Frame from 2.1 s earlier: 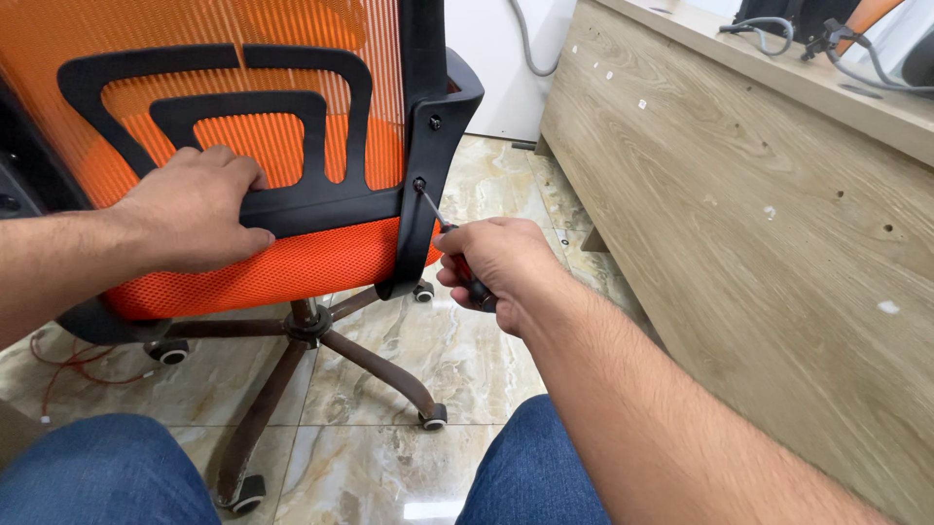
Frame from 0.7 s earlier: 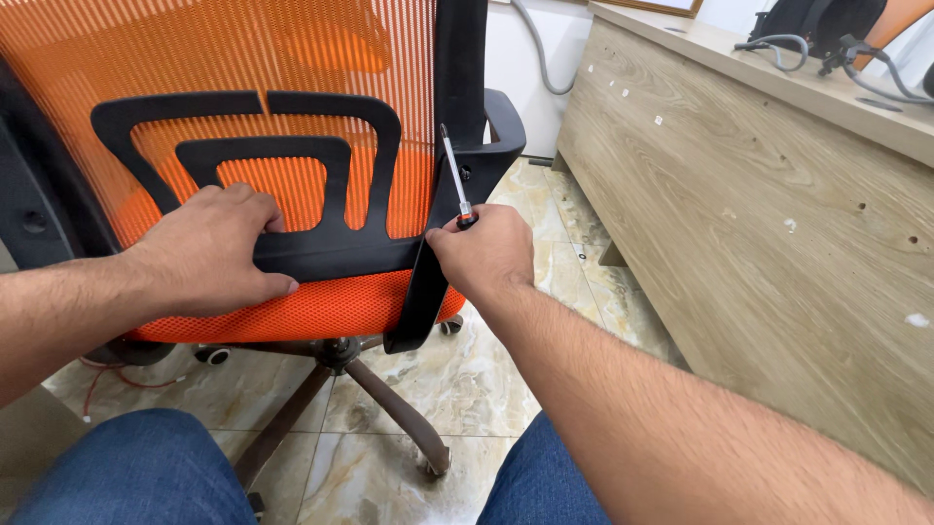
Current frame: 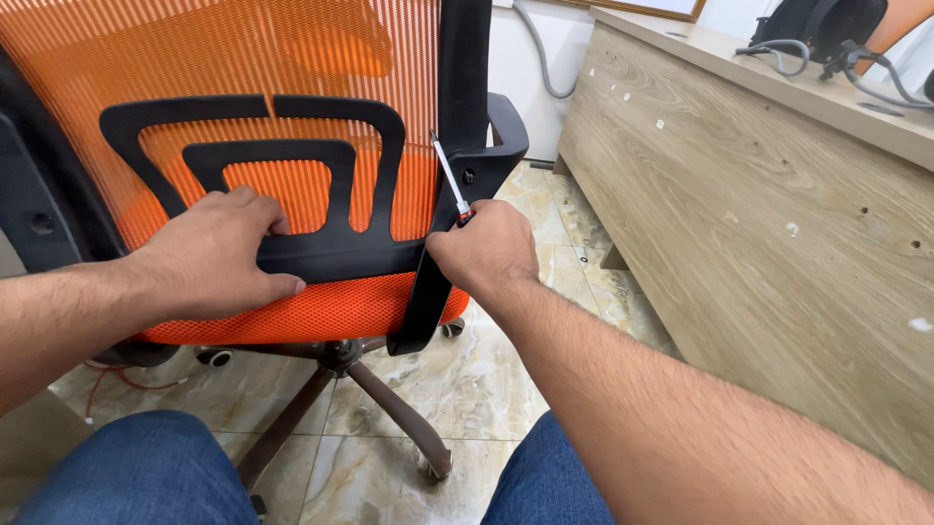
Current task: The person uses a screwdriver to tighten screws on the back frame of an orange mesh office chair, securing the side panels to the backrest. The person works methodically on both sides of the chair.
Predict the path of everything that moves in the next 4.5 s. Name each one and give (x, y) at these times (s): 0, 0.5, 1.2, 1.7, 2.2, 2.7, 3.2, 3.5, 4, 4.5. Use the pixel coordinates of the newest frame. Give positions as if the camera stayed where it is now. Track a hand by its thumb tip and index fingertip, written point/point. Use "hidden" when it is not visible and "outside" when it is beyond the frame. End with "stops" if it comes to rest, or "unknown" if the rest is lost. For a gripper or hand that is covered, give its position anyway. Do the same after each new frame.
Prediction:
red and black screwdriver: (464, 214) (440, 227) (456, 272) (476, 276) (477, 271) (489, 265) (497, 255) (496, 265) (529, 246) (502, 255)
left hand: (294, 285)/(267, 231) (385, 214)/(390, 247) (331, 246)/(306, 226) (334, 254)/(298, 228) (332, 257)/(298, 228) stops
right hand: (446, 243)/(454, 246) (398, 234)/(406, 248) (460, 225)/(450, 217) (478, 236)/(461, 231) (479, 232)/(462, 241) (487, 231)/(474, 229) (489, 215)/(473, 218) (479, 236)/(473, 238) (511, 187)/(491, 203) (467, 221)/(468, 213)

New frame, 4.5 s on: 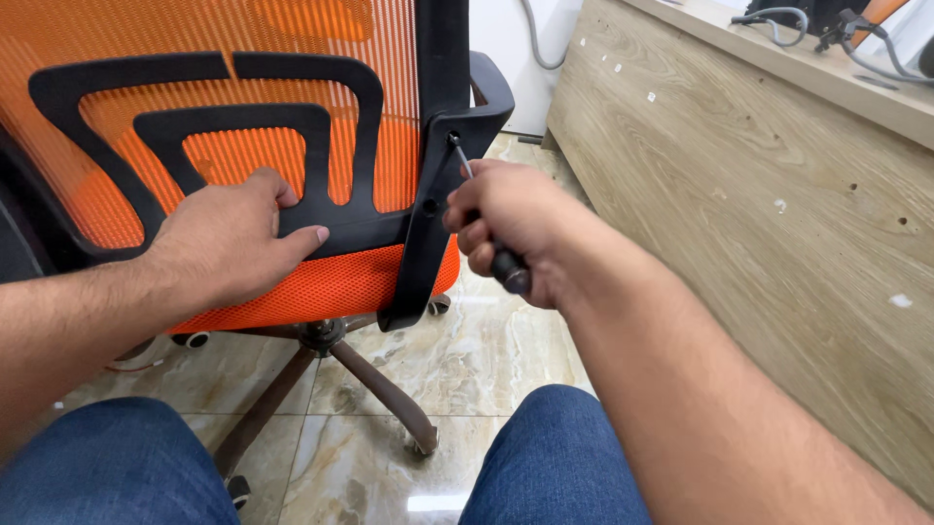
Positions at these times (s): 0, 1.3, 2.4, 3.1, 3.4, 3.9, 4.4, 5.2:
red and black screwdriver: (489, 230) (516, 183) (512, 190) (524, 183) (507, 266) (521, 188) (528, 178) (525, 177)
right hand: (453, 194)/(453, 186) (477, 147)/(466, 149) (473, 146)/(457, 153) (488, 132)/(475, 134) (451, 207)/(449, 192) (474, 146)/(460, 139) (477, 131)/(451, 137) (494, 134)/(463, 137)

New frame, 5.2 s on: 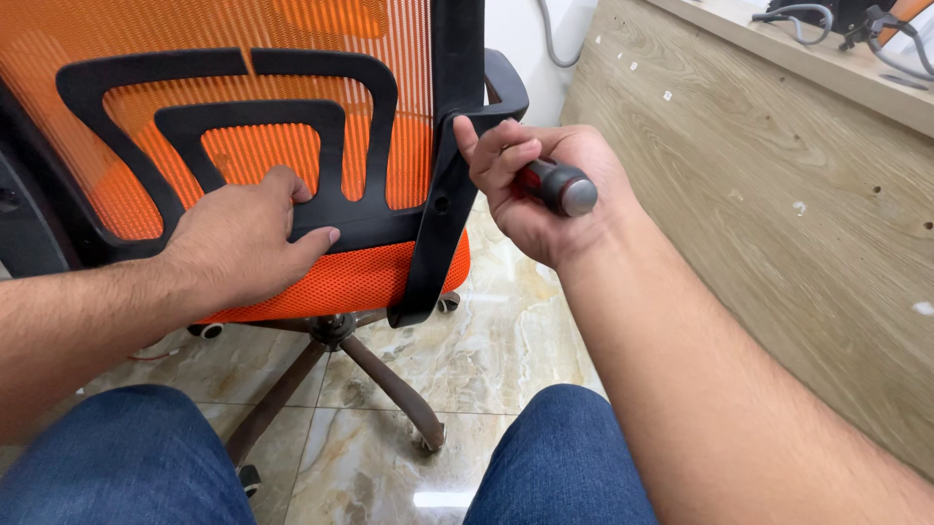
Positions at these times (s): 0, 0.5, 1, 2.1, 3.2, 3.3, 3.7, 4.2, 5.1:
red and black screwdriver: (537, 176) (508, 221) (517, 247) (523, 205) (543, 198) (535, 200) (519, 216) (522, 244) (515, 233)
right hand: (507, 133)/(476, 136) (473, 174)/(471, 149) (475, 182)/(476, 151) (477, 156)/(470, 162) (499, 145)/(480, 142) (488, 151)/(467, 146) (479, 170)/(481, 143) (489, 187)/(466, 178) (473, 171)/(468, 161)

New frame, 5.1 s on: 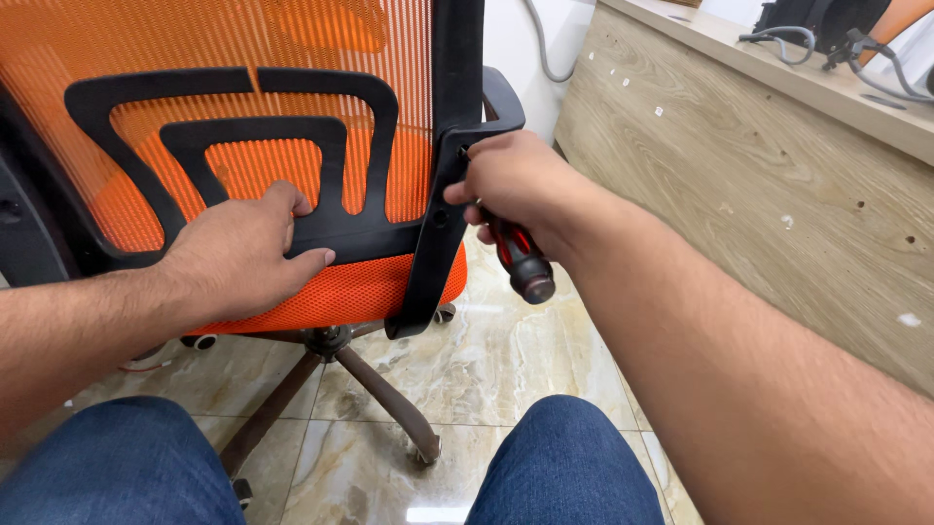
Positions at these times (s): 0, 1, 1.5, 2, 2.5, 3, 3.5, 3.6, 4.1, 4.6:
red and black screwdriver: (511, 244) (519, 217) (505, 236) (510, 256) (526, 215) (512, 241) (521, 193) (508, 199) (486, 226) (468, 223)
right hand: (469, 183)/(464, 172) (476, 167)/(464, 160) (477, 176)/(465, 173) (467, 195)/(463, 201) (488, 167)/(475, 154) (468, 178)/(454, 191) (471, 131)/(459, 123) (471, 132)/(464, 130) (470, 146)/(464, 167) (464, 151)/(473, 160)

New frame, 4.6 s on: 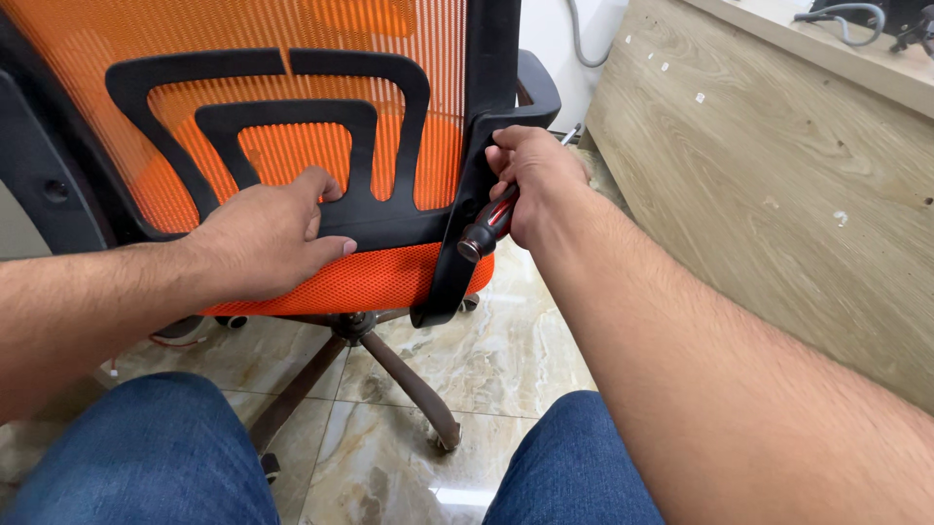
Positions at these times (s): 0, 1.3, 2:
red and black screwdriver: (501, 209) (440, 115) (540, 144)
left hand: (345, 248)/(323, 197) (426, 152)/(409, 216) (349, 251)/(320, 191)
right hand: (499, 134)/(508, 144) (433, 82)/(412, 109) (500, 143)/(507, 160)

